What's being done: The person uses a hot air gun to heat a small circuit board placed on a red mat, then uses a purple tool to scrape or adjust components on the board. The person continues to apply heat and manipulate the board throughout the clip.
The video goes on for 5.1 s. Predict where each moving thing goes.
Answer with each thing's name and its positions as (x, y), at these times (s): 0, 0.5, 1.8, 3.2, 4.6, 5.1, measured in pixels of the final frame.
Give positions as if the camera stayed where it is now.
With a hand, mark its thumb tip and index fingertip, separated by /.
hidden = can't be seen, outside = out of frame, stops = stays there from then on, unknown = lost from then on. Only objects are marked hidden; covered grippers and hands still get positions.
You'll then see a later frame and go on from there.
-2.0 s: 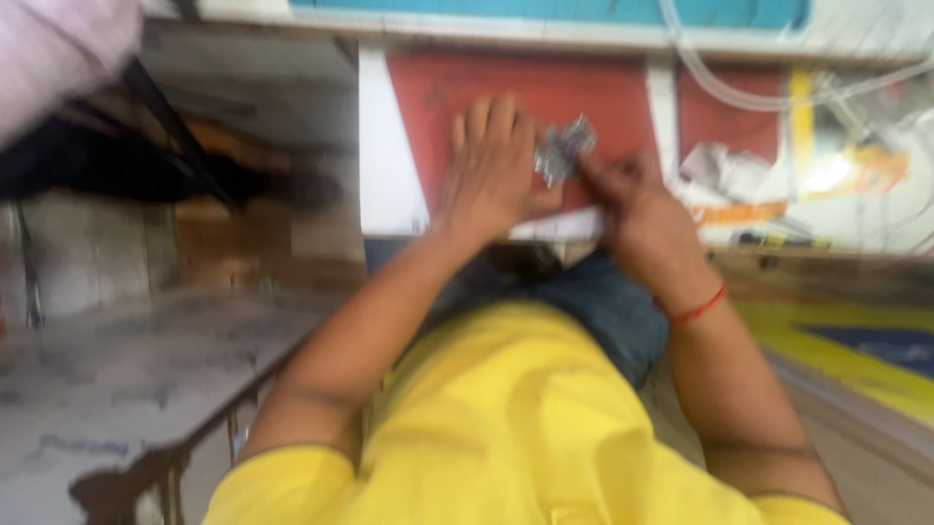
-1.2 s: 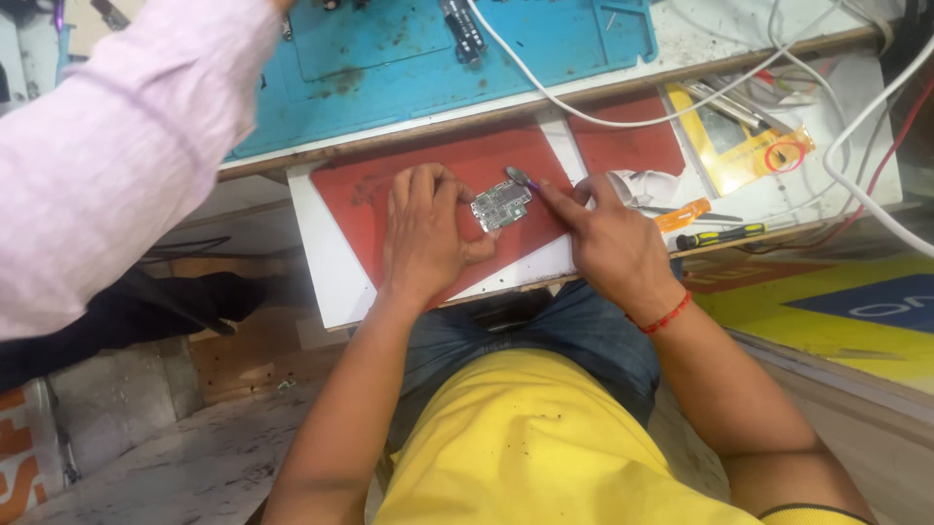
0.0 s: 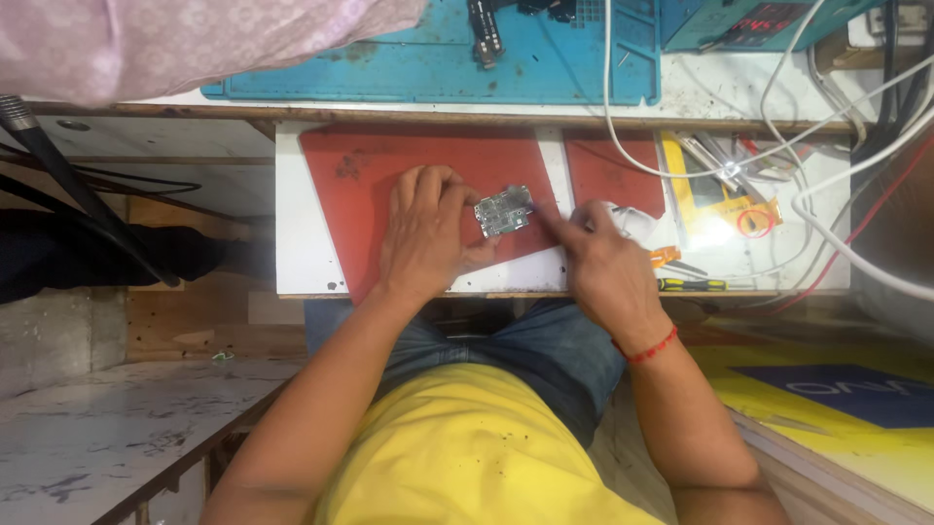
small phone circuit board: (504, 211) (506, 212) (497, 215) (468, 205) (475, 195) (475, 189)
purple toothbrush: (528, 203) (520, 214) (512, 213) (497, 185) (462, 216) (474, 202)
left hand: (488, 240)/(472, 196) (493, 249)/(477, 202) (486, 243)/(467, 197) (461, 233)/(428, 198) (459, 227)/(440, 190) (460, 225)/(441, 189)
right hand: (574, 249)/(538, 204) (564, 257)/(533, 213) (559, 259)/(525, 221) (539, 240)/(510, 192) (509, 254)/(475, 219) (519, 255)/(480, 207)

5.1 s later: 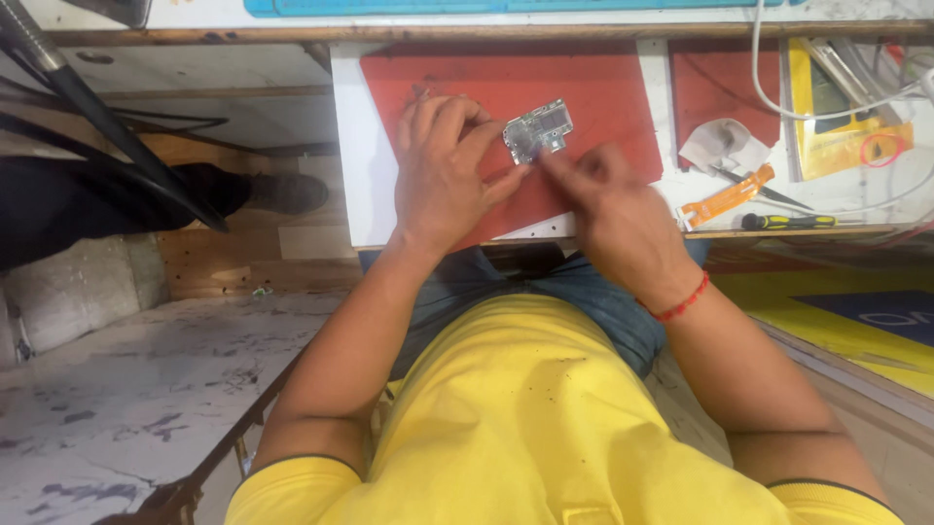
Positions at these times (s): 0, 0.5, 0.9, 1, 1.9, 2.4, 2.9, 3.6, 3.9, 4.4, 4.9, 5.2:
small phone circuit board: (537, 131) (535, 139) (542, 138) (535, 144) (547, 138) (542, 140) (538, 148) (542, 151) (532, 151) (530, 152) (532, 154) (528, 148)
purple toothbrush: (536, 147) (552, 123) (520, 147) (551, 129) (533, 163) (534, 159) (553, 149) (537, 168) (553, 125) (545, 145) (527, 172) (542, 141)
left hand: (518, 174)/(498, 132) (518, 175)/(497, 132) (520, 176)/(503, 126) (522, 175)/(500, 129) (526, 181)/(506, 139) (523, 179)/(502, 134) (523, 182)/(493, 136) (522, 187)/(496, 134) (520, 187)/(499, 148) (515, 185)/(494, 153) (514, 188)/(493, 147) (525, 188)/(480, 130)
right hand: (586, 207)/(544, 153) (597, 187)/(565, 130) (573, 202)/(529, 148) (601, 191)/(568, 137) (589, 215)/(553, 173) (589, 219)/(551, 163) (601, 212)/(566, 153) (586, 217)/(546, 168) (601, 197)/(571, 139) (598, 217)/(563, 154) (581, 223)/(544, 174) (593, 202)/(556, 150)

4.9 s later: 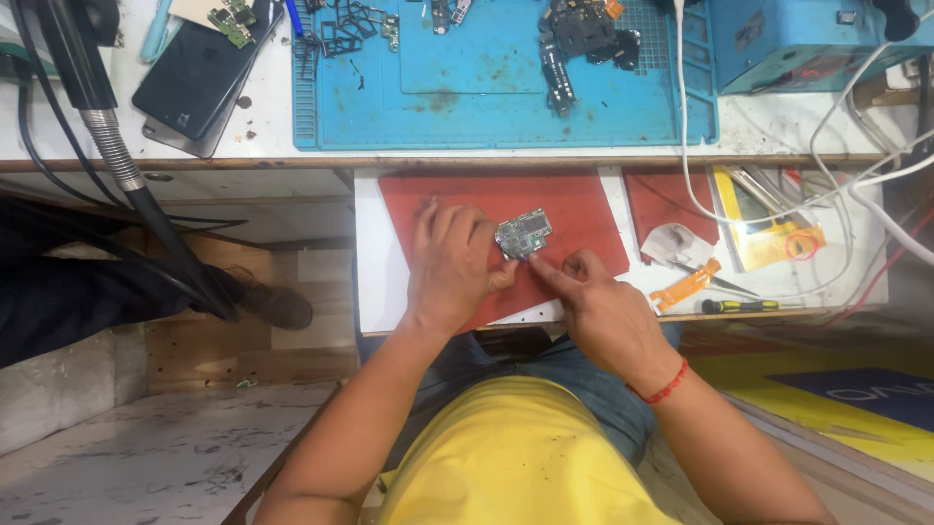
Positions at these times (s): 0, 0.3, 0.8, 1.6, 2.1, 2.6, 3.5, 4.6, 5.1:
purple toothbrush: (520, 249) (531, 224) (530, 210) (545, 219) (526, 224) (517, 209) (528, 241) (506, 253) (511, 247)
left hand: (509, 263)/(490, 228) (521, 264)/(482, 216) (475, 441)/(449, 393) (517, 265)/(496, 213) (508, 269)/(477, 226) (504, 260)/(483, 225) (505, 275)/(477, 234) (505, 266)/(483, 227) (504, 262)/(486, 228)
right hand: (568, 293)/(535, 251) (577, 275)/(544, 231) (570, 256)/(544, 214) (584, 277)/(557, 231) (566, 284)/(537, 233) (569, 271)/(535, 221) (575, 288)/(541, 245) (557, 290)/(518, 246) (557, 295)/(523, 247)

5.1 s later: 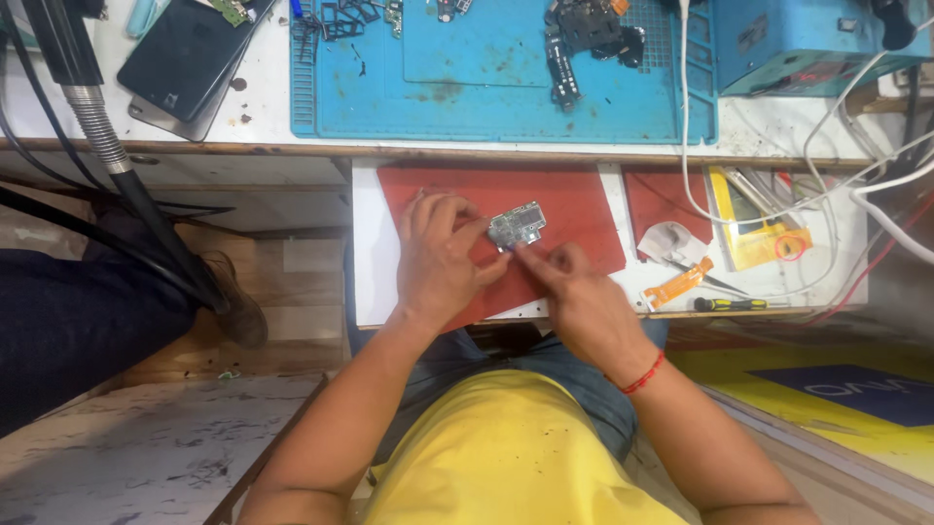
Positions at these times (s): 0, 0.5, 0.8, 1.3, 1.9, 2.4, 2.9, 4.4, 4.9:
small phone circuit board: (517, 226) (515, 225) (511, 223) (506, 217) (511, 227) (499, 235) stops
purple toothbrush: (508, 241) (530, 231) (526, 207) (516, 232) (515, 229) (503, 208) (511, 231) (513, 231) (530, 209)
left hand: (502, 255)/(485, 220) (502, 248)/(486, 215) (504, 248)/(484, 213) (501, 255)/(481, 212) (497, 259)/(470, 223) (494, 269)/(470, 239) (489, 274)/(467, 243) (487, 263)/(464, 224) (489, 268)/(464, 226)
right hand: (553, 289)/(520, 240) (575, 277)/(540, 228) (564, 266)/(541, 215) (558, 289)/(527, 241) (565, 263)/(525, 230) (565, 248)/(522, 215) (562, 265)/(522, 234) (551, 280)/(522, 234) (554, 273)/(538, 227)

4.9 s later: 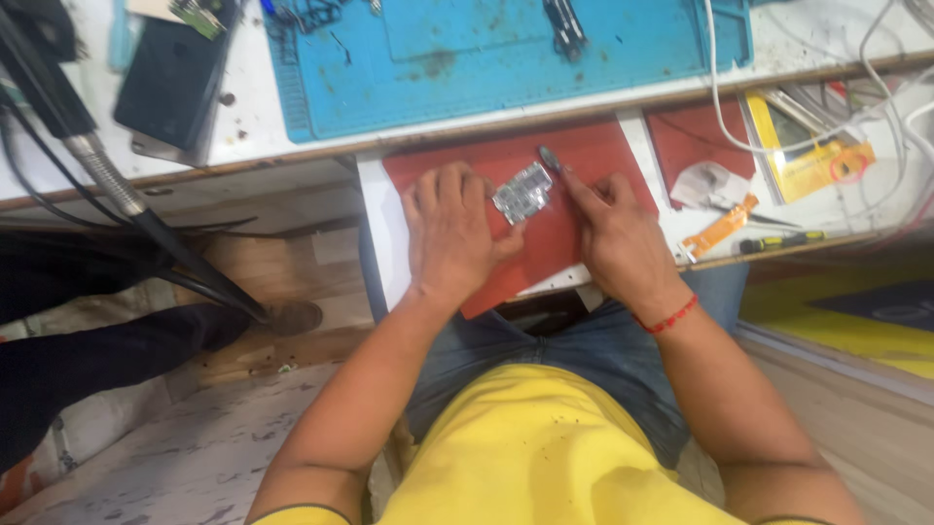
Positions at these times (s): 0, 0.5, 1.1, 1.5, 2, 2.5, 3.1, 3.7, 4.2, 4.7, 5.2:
purple toothbrush: (553, 162) (544, 196) (541, 192) (514, 211) (530, 194) (521, 189) (524, 199) (511, 209) (511, 212) (510, 212) (523, 205)
left hand: (518, 231)/(486, 190) (514, 230)/(487, 193) (519, 233)/(490, 200) (518, 235)/(491, 207) (820, 504)/(849, 386) outside/(851, 396) (380, 165)/(360, 93) (512, 231)/(481, 192) (510, 228)/(482, 194) (506, 233)/(477, 201) (505, 233)/(477, 191)
right hand: (588, 225)/(565, 179) (586, 232)/(548, 185) (593, 226)/(552, 192) (563, 243)/(535, 210) (564, 232)/(545, 204) (560, 230)/(540, 201) (557, 237)/(537, 206) (552, 246)/(529, 211) (548, 245)/(524, 207) (557, 252)/(521, 211) (572, 240)/(528, 204)

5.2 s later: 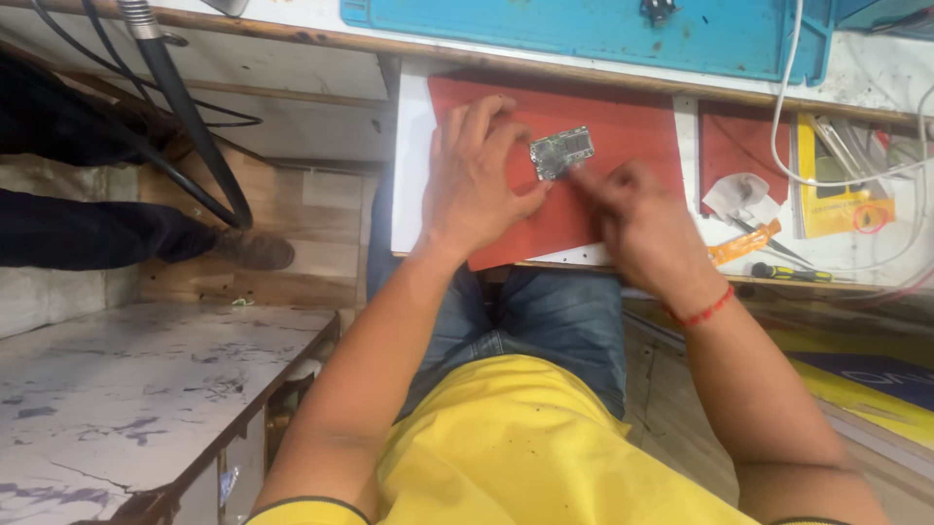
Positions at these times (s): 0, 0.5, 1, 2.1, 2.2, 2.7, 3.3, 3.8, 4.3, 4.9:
purple toothbrush: (565, 165) (575, 150) (586, 138) (553, 159) (577, 133) (587, 119) (547, 165) (548, 160) (545, 163) (565, 123)
right hand: (606, 212)/(571, 165) (610, 205)/(586, 159) (618, 200)/(597, 149) (595, 216)/(564, 171) (606, 182)/(589, 143) (620, 182)/(600, 131) (589, 210)/(563, 165) (593, 201)/(555, 158) (595, 208)/(560, 162) (604, 189)/(579, 140)

